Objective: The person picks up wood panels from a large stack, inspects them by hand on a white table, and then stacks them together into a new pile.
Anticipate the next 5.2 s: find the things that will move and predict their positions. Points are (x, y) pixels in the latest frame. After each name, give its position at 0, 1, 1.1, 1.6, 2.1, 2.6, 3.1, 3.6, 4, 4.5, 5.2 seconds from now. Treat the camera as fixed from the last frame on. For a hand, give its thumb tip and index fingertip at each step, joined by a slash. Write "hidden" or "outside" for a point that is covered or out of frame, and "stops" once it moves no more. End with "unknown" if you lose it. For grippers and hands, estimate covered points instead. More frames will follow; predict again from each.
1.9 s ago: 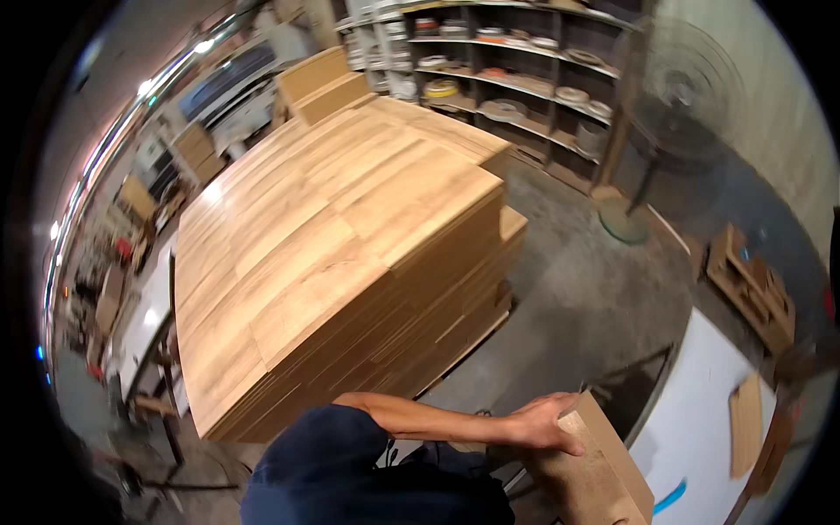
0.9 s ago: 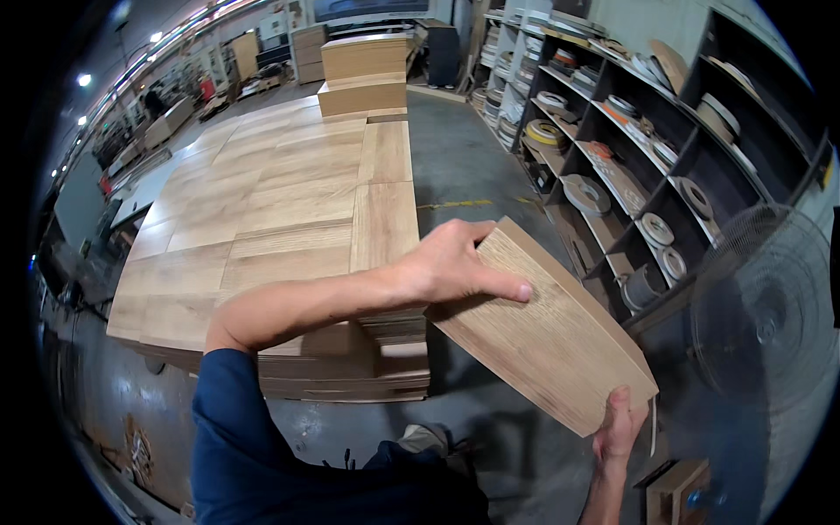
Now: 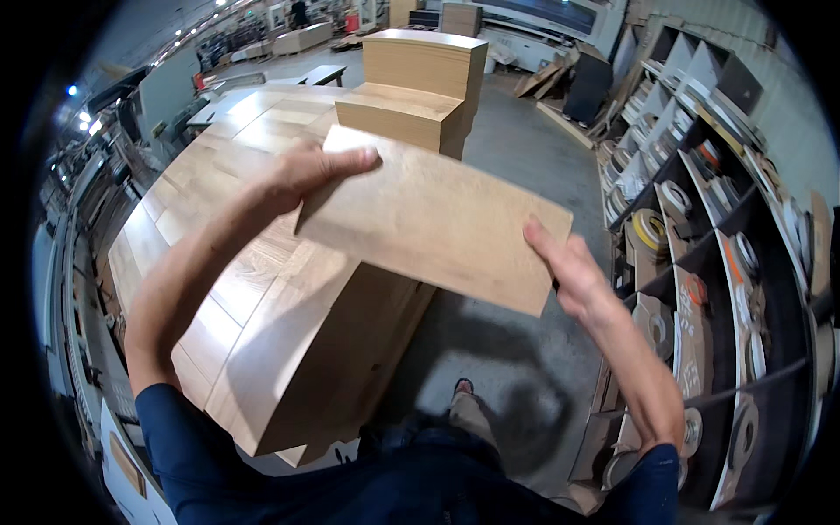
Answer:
thick bundle of wood panels: (433, 220) (410, 99) (411, 98) (406, 98) (409, 92) (404, 104) (405, 104) (402, 101) (399, 94) stops
left hand: (378, 159)/(366, 167) (387, 53)/(380, 66) (386, 56)/(379, 68) (384, 58)/(374, 69) (358, 49)/(356, 71) (353, 111)/(350, 111) (352, 112)/(349, 113) (350, 114)/(346, 114) (312, 82)/(331, 86) (308, 69)/(335, 75) (317, 73)/(347, 79)
right hand: (530, 223)/(515, 227) (468, 61)/(467, 97) (468, 65)/(466, 98) (458, 62)/(461, 94) (476, 83)/(469, 103) (443, 145)/(467, 117) (443, 141)/(464, 115) (442, 145)/(465, 119) (440, 111)/(475, 101) (490, 88)/(487, 88) (469, 95)/(479, 91)

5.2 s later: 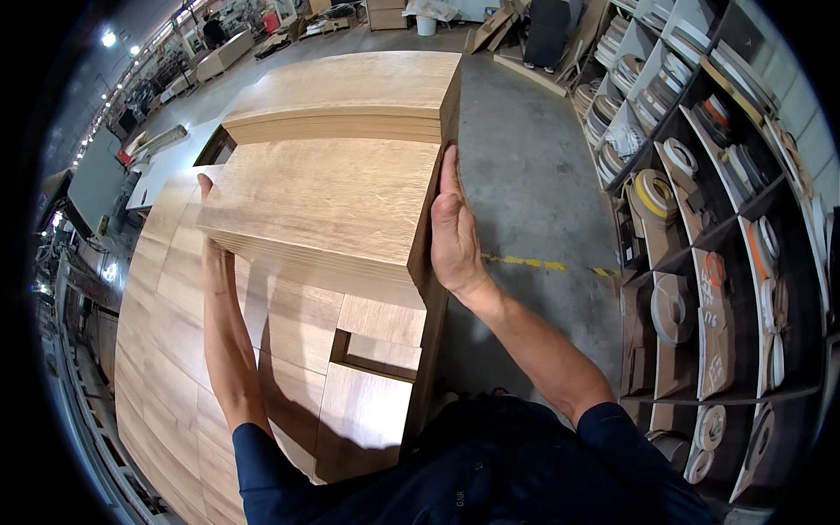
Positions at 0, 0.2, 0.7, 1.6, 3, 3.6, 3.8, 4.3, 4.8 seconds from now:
thick bundle of wood panels: (325, 203) (320, 206) (343, 195) stops
left hand: (198, 180)/(242, 164) (196, 179)/(239, 163) (206, 186)/(244, 171) (178, 260)/(211, 249) (298, 320)/(285, 294) (230, 279)/(238, 253) (238, 268)/(253, 235) (237, 264)/(247, 237) (196, 95)/(213, 129)
right hand: (446, 200)/(453, 152) (452, 197)/(454, 150) (472, 97)/(451, 95) (475, 78)/(427, 107) unknown

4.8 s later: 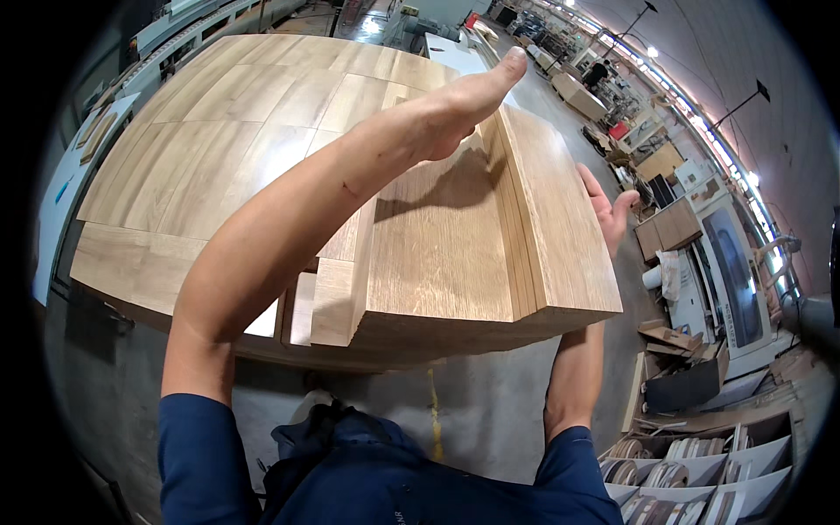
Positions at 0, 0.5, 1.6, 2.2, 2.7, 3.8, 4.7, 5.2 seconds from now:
left hand: (519, 55)/(496, 90) (533, 69)/(503, 103) (175, 350)/(191, 326) (159, 430)/(165, 426) (90, 357)/(97, 354) (80, 166)/(82, 167) (79, 158)/(73, 168) (94, 159)/(83, 162)
right hand: (638, 193)/(574, 165) (633, 188)/(566, 163) (513, 370)/(497, 374) (273, 399)/(283, 405) (116, 344)/(122, 353) (122, 124)/(124, 127) (105, 119)/(106, 120) (119, 119)/(119, 115)

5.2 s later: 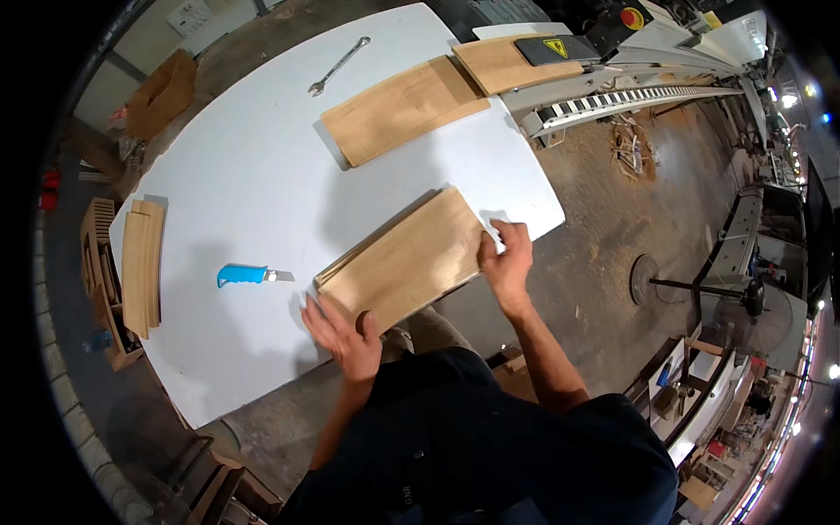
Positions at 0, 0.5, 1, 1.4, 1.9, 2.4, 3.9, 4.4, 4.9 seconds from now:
thin bundle of wood panels: (404, 260) (413, 262) (394, 266) (383, 267) (399, 269) (401, 268) (386, 264) (325, 302) (229, 450)
left hand: (365, 314)/(328, 293) (396, 298)/(363, 264) (365, 304)/(323, 278) (339, 317)/(300, 295) (353, 310)/(332, 296) (355, 303)/(343, 297) (328, 314)/(298, 293) (289, 373)/(260, 362) (259, 499)/(254, 496)
right hand: (479, 238)/(485, 224) (442, 182)/(467, 151) (443, 250)/(475, 212) (426, 239)/(460, 199) (484, 217)/(481, 226) (464, 238)/(469, 233) (466, 246)/(467, 236) (413, 261)/(412, 255) (213, 396)/(201, 387)

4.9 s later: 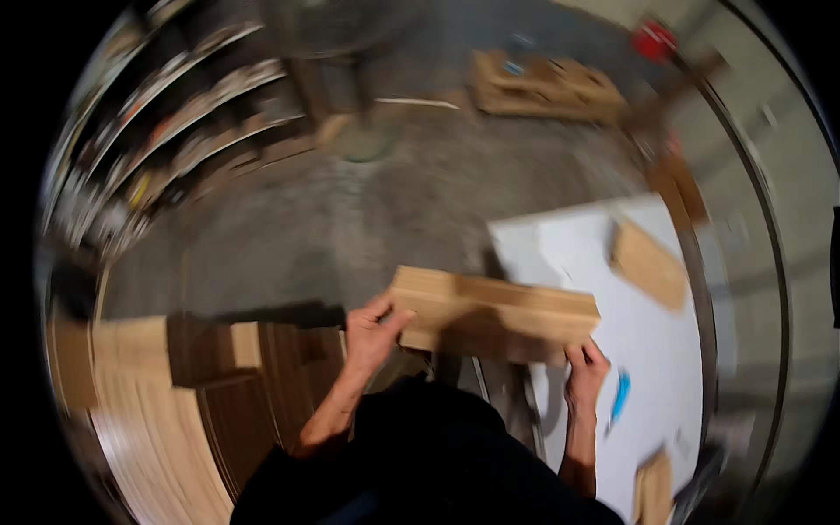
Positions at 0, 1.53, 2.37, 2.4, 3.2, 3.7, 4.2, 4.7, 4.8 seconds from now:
thin bundle of wood panels: (492, 316) (67, 305) hidden hidden hidden hidden hidden hidden hidden
right hand: (567, 350)/(572, 332) (72, 245)/(81, 252) unknown

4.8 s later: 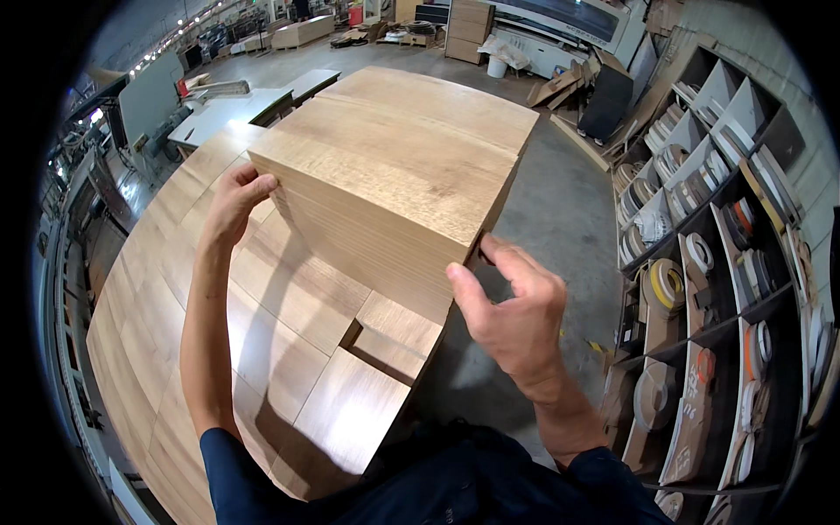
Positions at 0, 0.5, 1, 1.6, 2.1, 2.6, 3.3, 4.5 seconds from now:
thin bundle of wood panels: (381, 173) (385, 166) (378, 166) (380, 166) (392, 171) (404, 171) (396, 161) (396, 161)
left hand: (273, 178)/(282, 168) (223, 140)/(278, 140) (247, 100)/(323, 102) (248, 101)/(319, 103) (223, 124)/(277, 120) (227, 123)/(277, 118) (245, 171)/(253, 180) (280, 222)/(275, 196)
right hand: (462, 269)/(487, 242) (519, 222)/(545, 180) (537, 213)/(531, 166) (537, 211)/(526, 164) (487, 254)/(515, 186) (477, 250)/(515, 185) (473, 55)/(428, 83) (445, 60)/(387, 97)

